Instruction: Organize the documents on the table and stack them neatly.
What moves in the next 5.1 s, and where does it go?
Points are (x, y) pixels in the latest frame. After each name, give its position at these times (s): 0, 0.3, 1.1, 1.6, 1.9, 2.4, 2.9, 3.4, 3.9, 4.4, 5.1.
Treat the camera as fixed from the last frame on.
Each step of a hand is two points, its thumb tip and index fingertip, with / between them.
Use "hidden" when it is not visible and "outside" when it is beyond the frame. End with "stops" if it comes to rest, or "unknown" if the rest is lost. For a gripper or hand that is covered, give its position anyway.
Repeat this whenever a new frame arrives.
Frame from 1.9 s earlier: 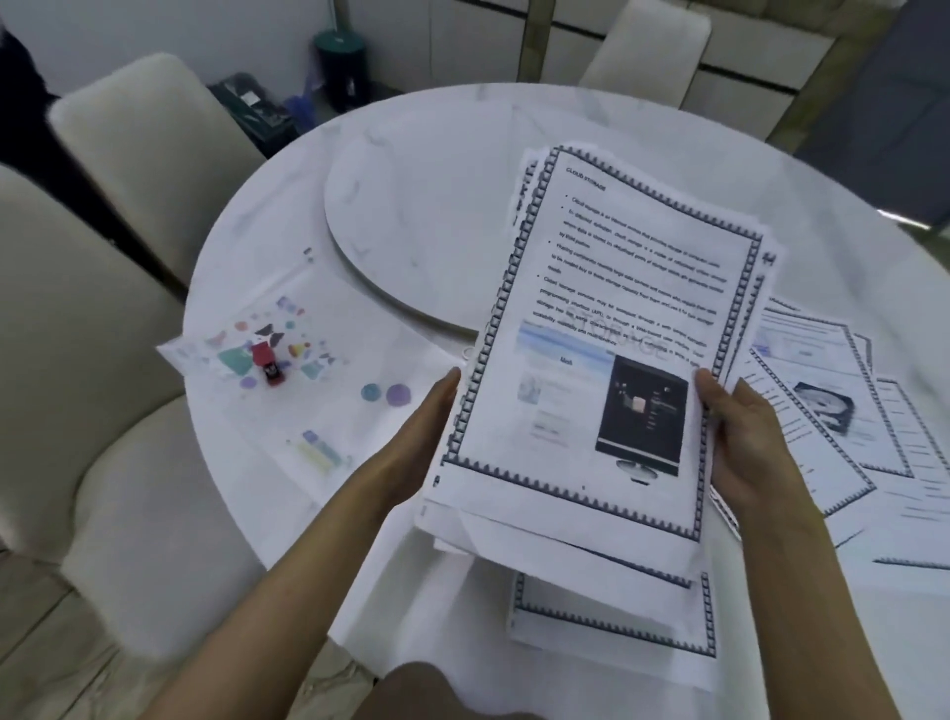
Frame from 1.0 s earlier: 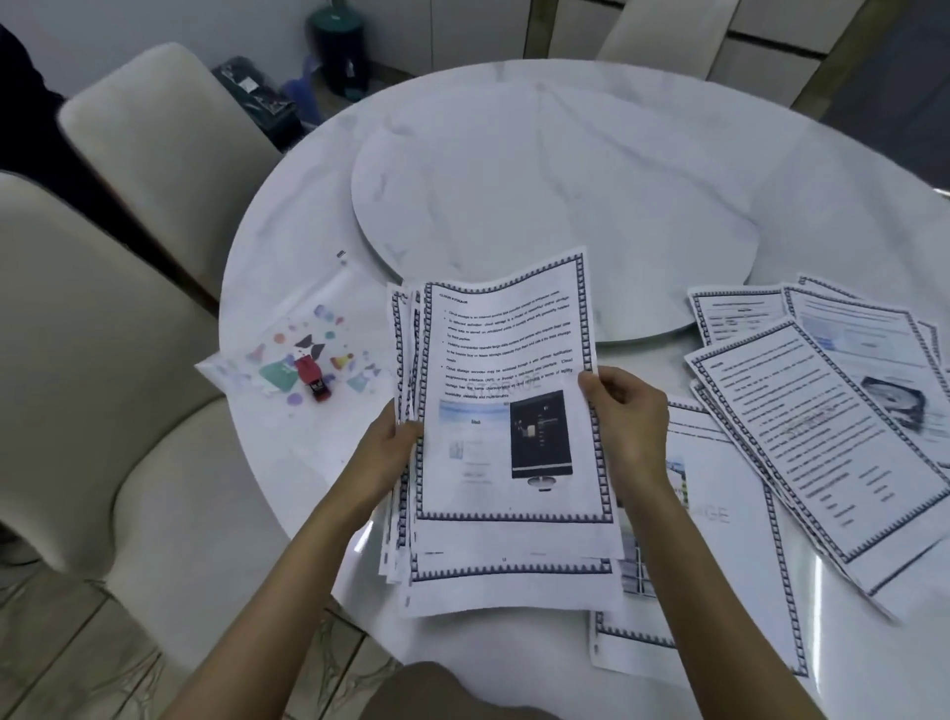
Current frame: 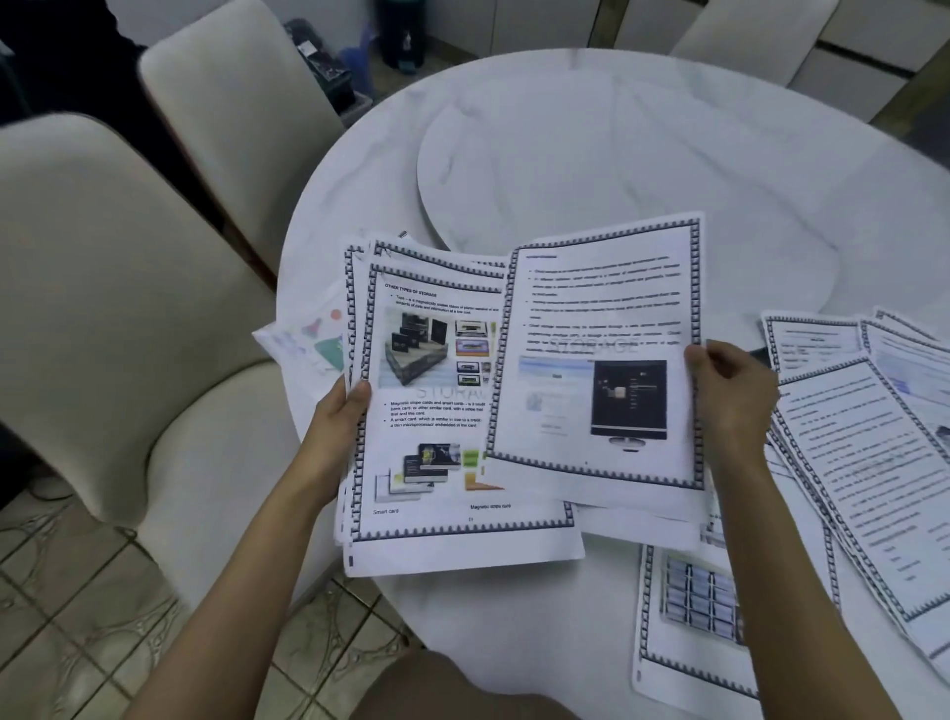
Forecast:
cloud storage sheet with monitor picture: (601, 361) (626, 334) (495, 426) (575, 398) (591, 410) (544, 435) (523, 443) (486, 595) stops
flash memory text sheet: (631, 526) (651, 534) (496, 480) (440, 460) (449, 457) (314, 405) (276, 331) (436, 414) (459, 401) (523, 416) (558, 559)
sheet with tape and cassette pictures: (445, 416) (451, 430) hidden hidden hidden hidden hidden hidden (324, 408) (257, 376) (403, 398)
left hand: (367, 380)/(383, 362) (364, 397)/(376, 380) (382, 395)/(403, 393) (360, 410)/(373, 392) (377, 417)/(376, 394) (199, 383)/(214, 376) (132, 324)/(152, 317) (334, 378)/(353, 366) (311, 391)/(336, 383) (134, 371)/(156, 354) (297, 378)/(324, 375)
right hand: (695, 344)/(692, 337) (691, 306)/(683, 306) (580, 398)/(569, 399) (665, 389)/(657, 388) (676, 403)/(669, 402) (628, 411)/(622, 411) (603, 413)/(595, 414) (531, 369)/(542, 359) (553, 363)/(558, 359) (612, 401)/(600, 400) (576, 376)/(567, 371)

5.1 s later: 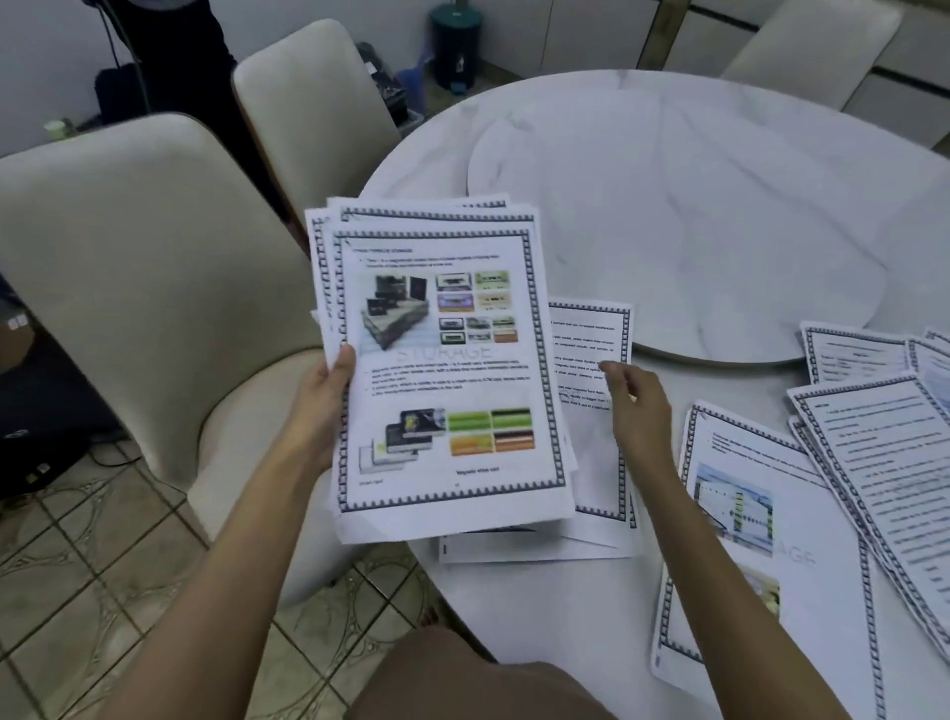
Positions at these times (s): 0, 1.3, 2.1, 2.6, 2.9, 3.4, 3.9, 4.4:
sheet with tape and cassette pictures: (445, 374) (582, 406) (623, 392) stops
sheet with smart card and microfilm pictures: hidden (420, 352) (456, 320) (600, 408) (705, 429) (760, 476) (780, 499) (812, 572)
optical discs text sheet: hidden hidden hidden hidden hidden (493, 424) (486, 437) (490, 401)
left hand: (353, 346)/(377, 345) (332, 349)/(354, 344) (349, 319)/(376, 316) (439, 378)/(461, 377) (484, 392)/(506, 394) (448, 410)/(465, 408) (433, 425)/(452, 421) (402, 402)/(425, 402)
right hand: (610, 364)/(601, 362) (645, 391)/(636, 404) (641, 367)/(625, 364) (641, 411)/(643, 412) (700, 435)/(695, 430) (723, 471)/(713, 472) (751, 474)/(741, 469) (829, 540)/(833, 523)

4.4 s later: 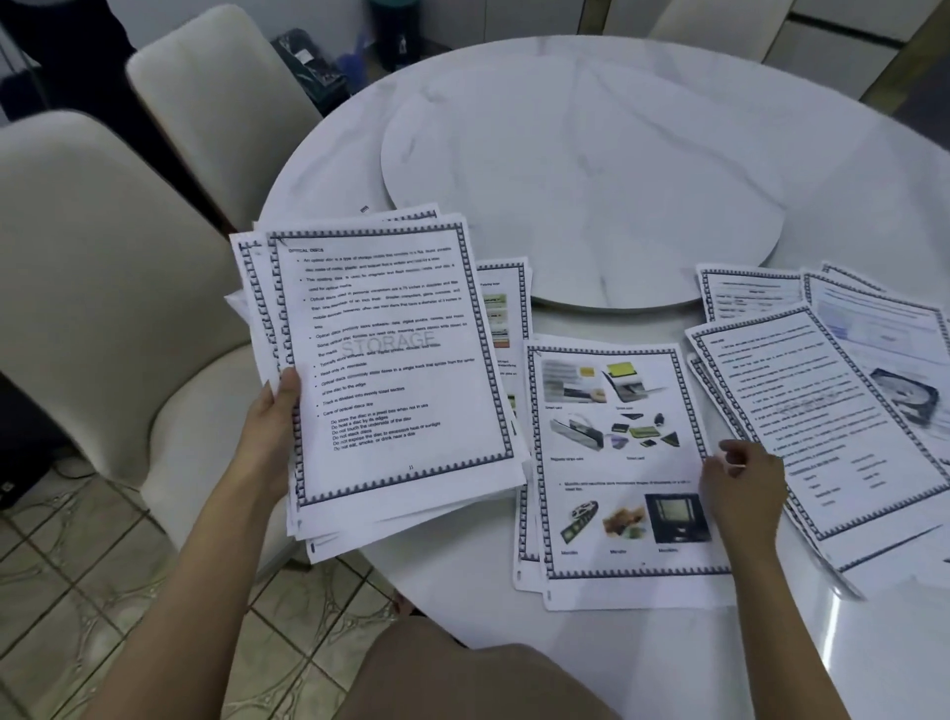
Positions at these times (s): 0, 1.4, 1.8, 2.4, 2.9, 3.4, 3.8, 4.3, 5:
sheet with tape and cassette pictures: (505, 319) (439, 364) (437, 361) (415, 273) (516, 219) (593, 439) (586, 427) stops
sheet with smart card and microfilm pictures: (623, 468) (512, 396) (512, 396) (512, 396) (512, 396) hidden hidden hidden hidden
optical discs text sheet: (386, 361) (248, 347) (264, 342) (248, 338) (250, 349) (313, 345) (391, 361) (403, 359) (441, 356)
left hand: (294, 367)/(322, 367) (156, 363)/(177, 358) (177, 352)/(196, 347) (156, 351)/(178, 343) (153, 370)/(177, 363) (228, 359)/(253, 357) (308, 361)/(335, 358) (316, 355)/(343, 354) (192, 344)/(220, 349)
right hand: (713, 459)/(719, 445) (511, 326)/(526, 325) (514, 321)/(517, 318) (513, 251)/(516, 246) (607, 239)/(614, 237) (653, 389)/(660, 386) (523, 365)/(518, 362) (494, 357)/(498, 361) (523, 346)/(527, 341)

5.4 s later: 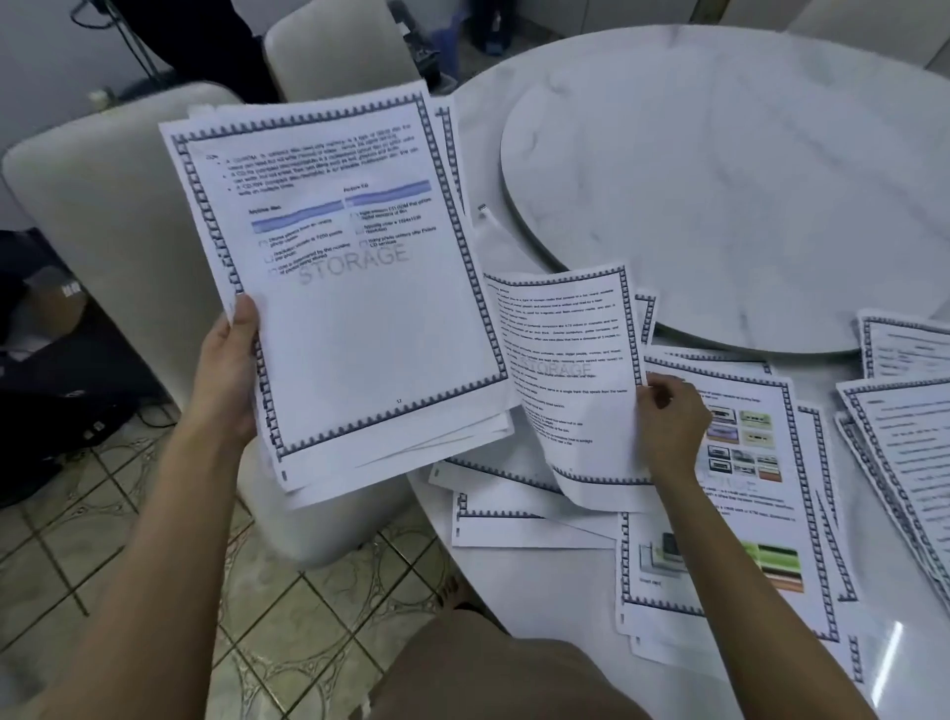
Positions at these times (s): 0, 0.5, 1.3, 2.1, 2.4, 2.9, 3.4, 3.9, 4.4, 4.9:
optical discs text sheet: (572, 383) (617, 369) (617, 369) (617, 369) (617, 369) (617, 369) (541, 385) (579, 322) (682, 433) (721, 481)
sheet with blue-header table: (344, 282) (453, 307) (589, 410) (732, 475) (741, 471) stops
sheet with short bullet list: hidden hidden hidden (502, 440) (447, 422) (361, 405) (348, 383) (387, 359) (447, 376) (494, 373)
left hand: (249, 294)/(279, 286) (362, 323)/(384, 321) (472, 420)/(484, 409) (433, 438)/(433, 426) (367, 428)/(370, 411) (269, 413)/(281, 407) (255, 381)/(263, 377) (300, 356)/(311, 350) (362, 370)/(373, 369) (412, 375)/(423, 373)
right hand: (647, 390)/(646, 379) (637, 366)/(600, 377) (692, 424)/(711, 467) (853, 497)/(856, 473) (787, 441)/(781, 424) (657, 340)/(653, 328) (619, 324)/(624, 323) (647, 271)/(645, 270) (773, 372)/(766, 367) (840, 426)/(839, 413)

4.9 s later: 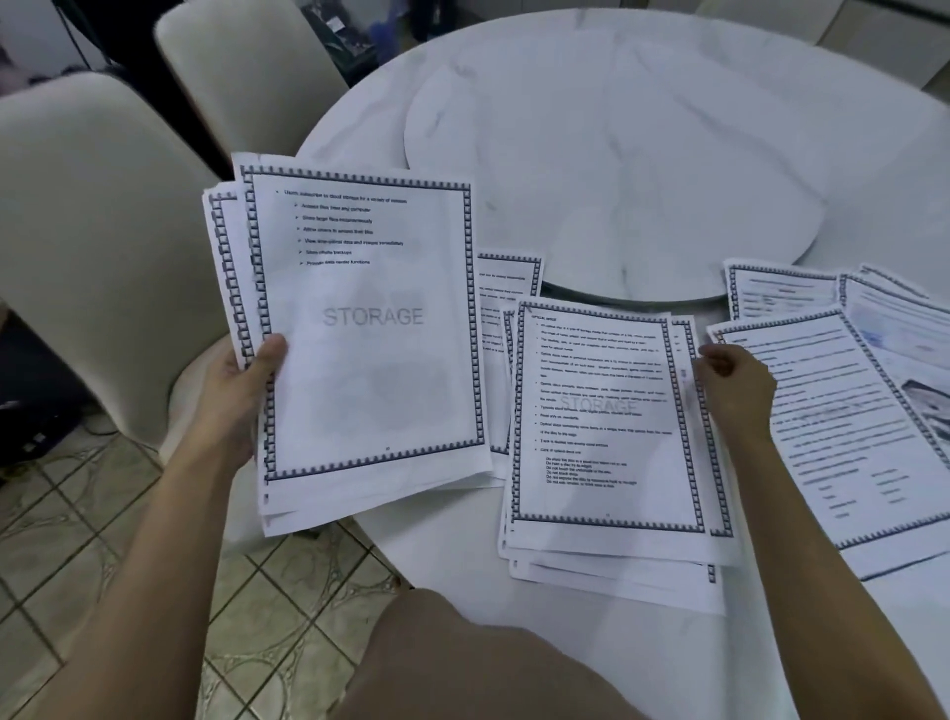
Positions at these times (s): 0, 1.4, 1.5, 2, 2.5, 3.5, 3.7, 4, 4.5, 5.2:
flash memory text sheet: (502, 297) hidden hidden hidden hidden (442, 354) (444, 354) (445, 362) (417, 363) (317, 335)
sheet with short bullet list: (368, 330) (615, 396) (623, 404) (583, 472) stops
sheet with memory card pictures: hidden (426, 360) (422, 360) (413, 360) (409, 358) (665, 346) (650, 357) (638, 363) (635, 358) (568, 267)
left hand: (280, 332)/(287, 328) (361, 328)/(381, 329) (358, 329)/(378, 327) (343, 328)/(364, 322) (331, 325)/(356, 325) (370, 335)/(363, 316) (367, 333)/(354, 317) (381, 351)/(361, 327) (342, 346)/(351, 348) (230, 350)/(240, 342)
right hand: (698, 361)/(700, 350) (699, 413)/(700, 405) (707, 424)/(707, 418) (666, 382)/(671, 369) (498, 347)/(494, 341) (738, 352)/(731, 352) (721, 360)/(713, 357) (711, 366)/(703, 361) (705, 362)/(695, 357) (636, 263)/(623, 262)

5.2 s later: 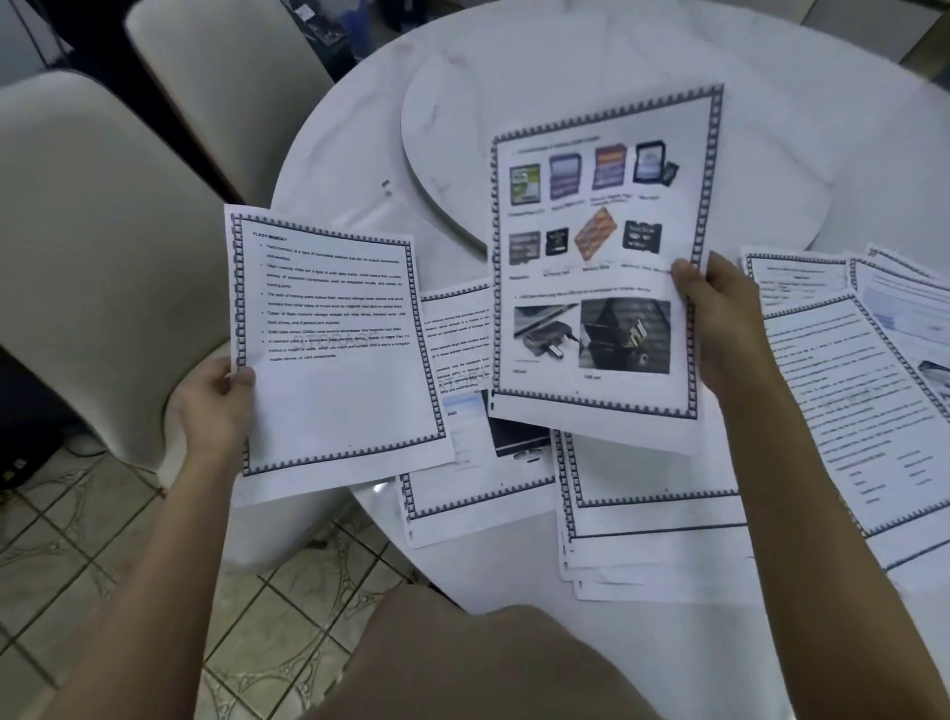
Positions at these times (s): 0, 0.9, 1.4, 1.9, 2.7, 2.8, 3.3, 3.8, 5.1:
cloud storage sheet with monitor picture: (475, 430) (475, 430) (475, 430) (475, 430) (452, 419) (430, 409) (359, 366) (469, 316) (626, 426)
flash memory text sheet: (334, 349) (297, 504) (293, 475) hidden hidden hidden hidden hidden hidden
sheet with memory card pictures: (601, 267) (406, 415) (407, 352) (549, 323) (614, 359) (614, 358) (588, 341) (821, 261) (889, 316)
left hand: (242, 369)/(250, 360) (310, 383)/(328, 390) (318, 332)/(338, 326) (355, 383)/(368, 379) (373, 411)/(375, 418) (332, 402)/(339, 408) (244, 358)/(254, 350) (357, 302)/(374, 299) (540, 412)/(525, 401)
right hand: (675, 261)/(662, 261) (475, 375)/(473, 367) (470, 347)/(485, 341) (611, 340)/(608, 337) (661, 386)/(662, 377) (663, 385)/(661, 377) (627, 375)/(628, 363) (823, 335)/(835, 330) (924, 372)/(937, 363)

